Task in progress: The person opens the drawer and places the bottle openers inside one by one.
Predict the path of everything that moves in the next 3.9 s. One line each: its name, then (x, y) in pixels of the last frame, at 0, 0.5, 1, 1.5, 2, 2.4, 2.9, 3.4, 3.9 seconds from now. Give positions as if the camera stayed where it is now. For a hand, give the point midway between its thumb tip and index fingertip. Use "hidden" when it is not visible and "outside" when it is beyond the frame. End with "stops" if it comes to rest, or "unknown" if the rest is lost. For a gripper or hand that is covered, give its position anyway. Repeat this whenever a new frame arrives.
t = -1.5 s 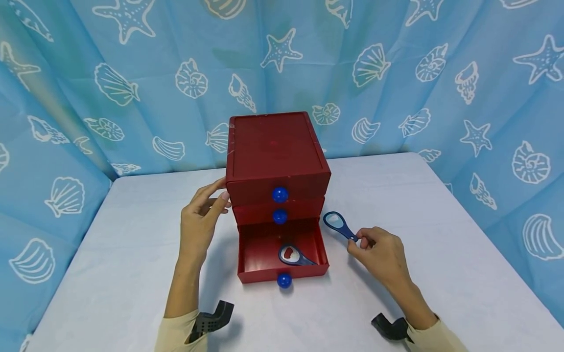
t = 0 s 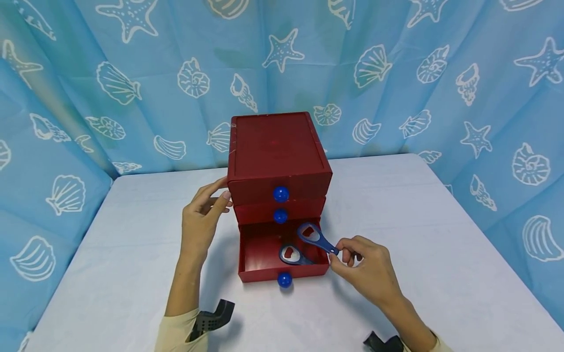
blue bottle opener: (317, 240) (296, 248) (296, 248) (296, 248) (296, 248) (296, 248) (296, 248) hidden hidden
red drawer with blue knob: (283, 260) (283, 260) (283, 260) (284, 258) (285, 253) (283, 249) (282, 245) (282, 241) (281, 238)
right hand: (337, 251) (324, 256) (333, 262) (334, 257) (334, 252) (332, 246) (330, 240) (329, 236) (328, 232)

